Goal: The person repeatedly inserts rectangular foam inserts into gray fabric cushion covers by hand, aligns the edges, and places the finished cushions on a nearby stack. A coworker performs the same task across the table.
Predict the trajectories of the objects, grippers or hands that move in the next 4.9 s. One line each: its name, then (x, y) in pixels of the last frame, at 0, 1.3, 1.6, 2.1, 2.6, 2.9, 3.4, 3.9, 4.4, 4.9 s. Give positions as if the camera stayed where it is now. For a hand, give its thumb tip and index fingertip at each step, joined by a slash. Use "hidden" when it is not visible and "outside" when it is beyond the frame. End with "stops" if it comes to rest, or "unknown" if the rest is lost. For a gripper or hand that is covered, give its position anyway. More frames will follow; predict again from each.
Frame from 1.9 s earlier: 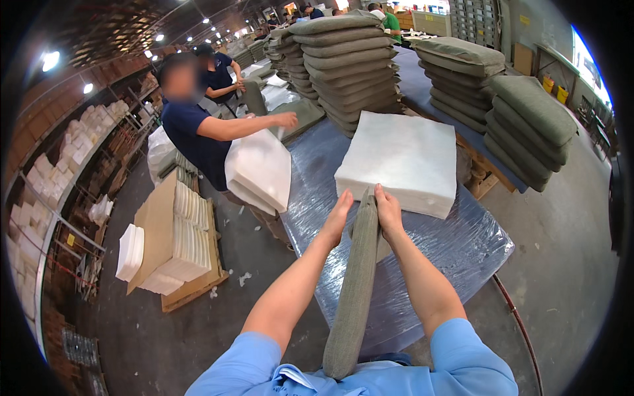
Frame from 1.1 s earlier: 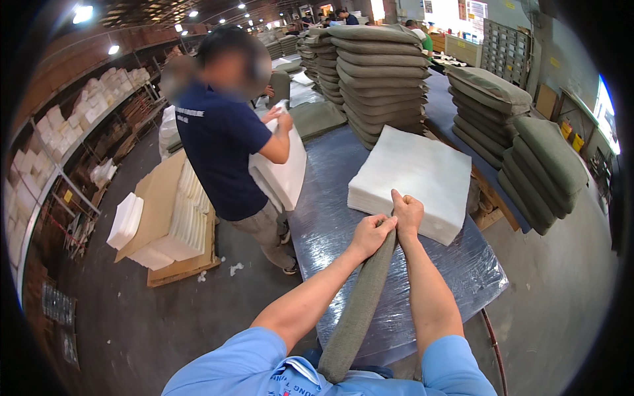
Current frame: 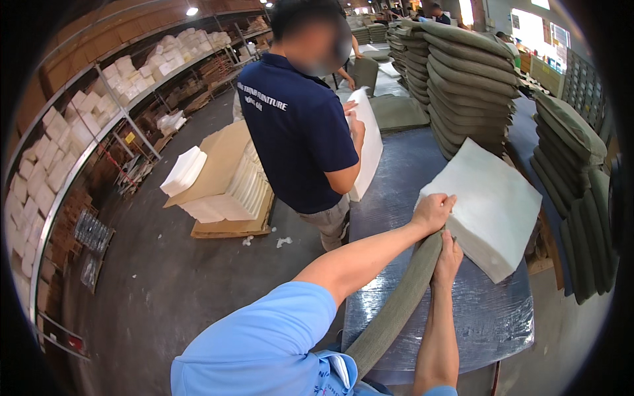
gray-green fabric cushion: (404, 300) (404, 300) (401, 300) (392, 299) (395, 302) (373, 300) (387, 324) (393, 316) (376, 316) (370, 314)
left hand: (456, 197)/(448, 211) (434, 213)/(435, 217) (440, 191)/(436, 205) (437, 193)/(430, 201) (446, 236)/(428, 210) (369, 230)/(369, 224) (322, 273)/(330, 276) (390, 227)/(401, 231) (379, 223)/(383, 228) (363, 213)/(379, 225)
right hand: (451, 232)/(439, 233) (445, 216)/(437, 221) (441, 222)/(431, 224) (437, 224)/(428, 229) (436, 193)/(434, 208) (439, 273)/(443, 277) (461, 326)/(466, 307) (373, 382)/(417, 340) (421, 231)/(415, 223) (393, 200)/(379, 225)

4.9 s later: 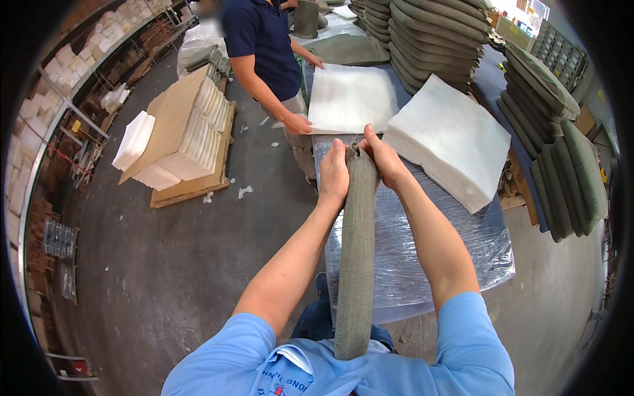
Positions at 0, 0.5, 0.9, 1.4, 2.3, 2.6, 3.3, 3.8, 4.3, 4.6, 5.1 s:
gray-green fabric cushion: (358, 249) (367, 256) (368, 244) (362, 248) (373, 249) (370, 244) (347, 235) (316, 239) (359, 256) (387, 291) (385, 302)
left hand: (336, 139)/(353, 152) (359, 143)/(373, 162) (359, 136)/(366, 136) (343, 112)/(348, 116) (372, 140)/(387, 149) (391, 152)/(387, 155) (287, 139)/(289, 145) (255, 171)/(263, 180) (284, 204)/(297, 212) (307, 245)/(322, 252) (304, 270)/(308, 273)
right hand: (367, 124)/(353, 152) (371, 120)/(379, 146) (395, 131)/(382, 144) (365, 148)/(360, 154) (378, 122)/(382, 143) (402, 132)/(402, 139) (424, 273)/(412, 269) (423, 265)/(411, 261) (480, 269)/(461, 267) (527, 278)/(501, 282) (520, 275)/(493, 284)

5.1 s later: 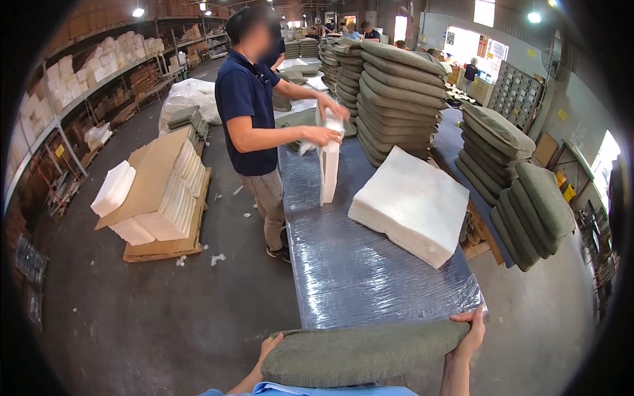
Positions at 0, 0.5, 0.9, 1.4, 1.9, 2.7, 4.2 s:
gray-green fabric cushion: (362, 353) (347, 350) (345, 352) (332, 362) (336, 371) (348, 363) (347, 354)
left hand: (282, 332)/(285, 335) (292, 337)/(290, 338) (299, 328)/(297, 326) (305, 324)/(303, 322) (314, 328)/(310, 327) (303, 355)/(292, 366) (303, 359)/(282, 370)
right hand: (483, 308)/(460, 321) (442, 320)/(427, 332) (399, 327)/(405, 328) (316, 328)/(322, 323) (318, 330)/(326, 328) (397, 350)/(418, 351) (396, 346)/(409, 355)

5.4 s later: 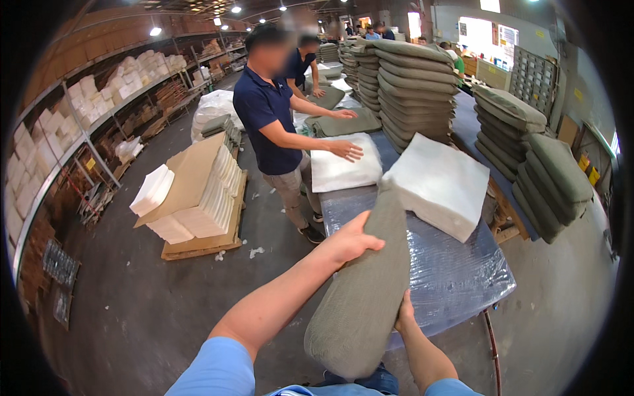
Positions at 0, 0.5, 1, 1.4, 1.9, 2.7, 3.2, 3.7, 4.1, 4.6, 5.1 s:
gray-green fabric cushion: (367, 287) (400, 283) (416, 249) (421, 252) (360, 319) (378, 307) (371, 303) (371, 304) (375, 312) (372, 323) (374, 327)
left hand: (381, 245)/(381, 219) (413, 231)/(403, 210) (361, 223)/(341, 216) (359, 249)/(361, 242) (334, 318)/(343, 316) (338, 323)/(344, 322) (340, 321)/(344, 316) (342, 324)/(349, 318) (340, 321)/(346, 320) (340, 327)/(345, 329) (344, 332)/(349, 331)
right hand: (404, 290)/(391, 293) (421, 313)/(424, 294) (439, 293)/(459, 272) (466, 271)/(483, 247) (385, 336)/(379, 304) (390, 324)/(375, 293) (393, 324)/(384, 292) (412, 304)/(400, 299) (323, 305)/(327, 302) (324, 305)/(335, 306) (316, 313)/(330, 314)

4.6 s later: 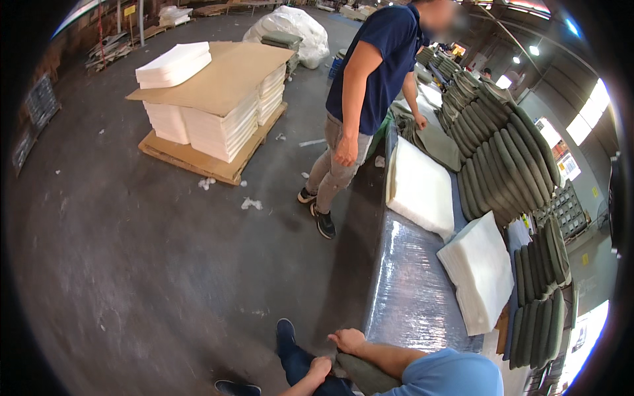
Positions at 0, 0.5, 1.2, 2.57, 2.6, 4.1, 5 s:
gray-green fabric cushion: (369, 376) (368, 380) (381, 387) (394, 378) (397, 379) (431, 393) outside
left hand: (329, 361)/(330, 363) (327, 363)/(329, 362) (320, 352)/(328, 348) (360, 372)/(369, 371) (360, 372)/(367, 371) (353, 341)/(362, 349) (334, 356)/(337, 358)
right hand: (329, 337)/(336, 339) (319, 345)/(330, 348) (319, 343)/(327, 343) (316, 342)/(319, 337) (321, 343)/(325, 337) outside/(486, 388) (337, 339)/(342, 338)

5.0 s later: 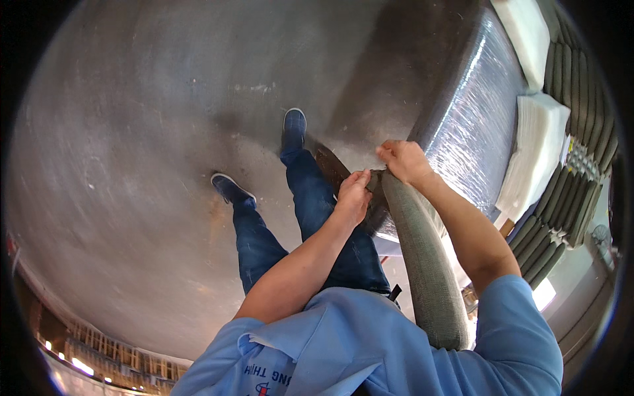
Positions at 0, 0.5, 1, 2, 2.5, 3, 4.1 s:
gray-green fabric cushion: (424, 257) (413, 261) (388, 265) (384, 253) (403, 273) (411, 265) (479, 305)
left hand: (367, 169)/(371, 172) (349, 177)/(357, 177) (335, 162)/(346, 170) (382, 214)/(372, 198) (379, 217)/(360, 203) (365, 209)/(348, 187) (415, 177)/(426, 195)
right hand: (380, 147)/(384, 145) (350, 155)/(364, 160) (336, 156)/(344, 153) (329, 153)/(335, 149) (520, 279)/(530, 274) (449, 317)/(446, 316) (486, 380)/(526, 367)

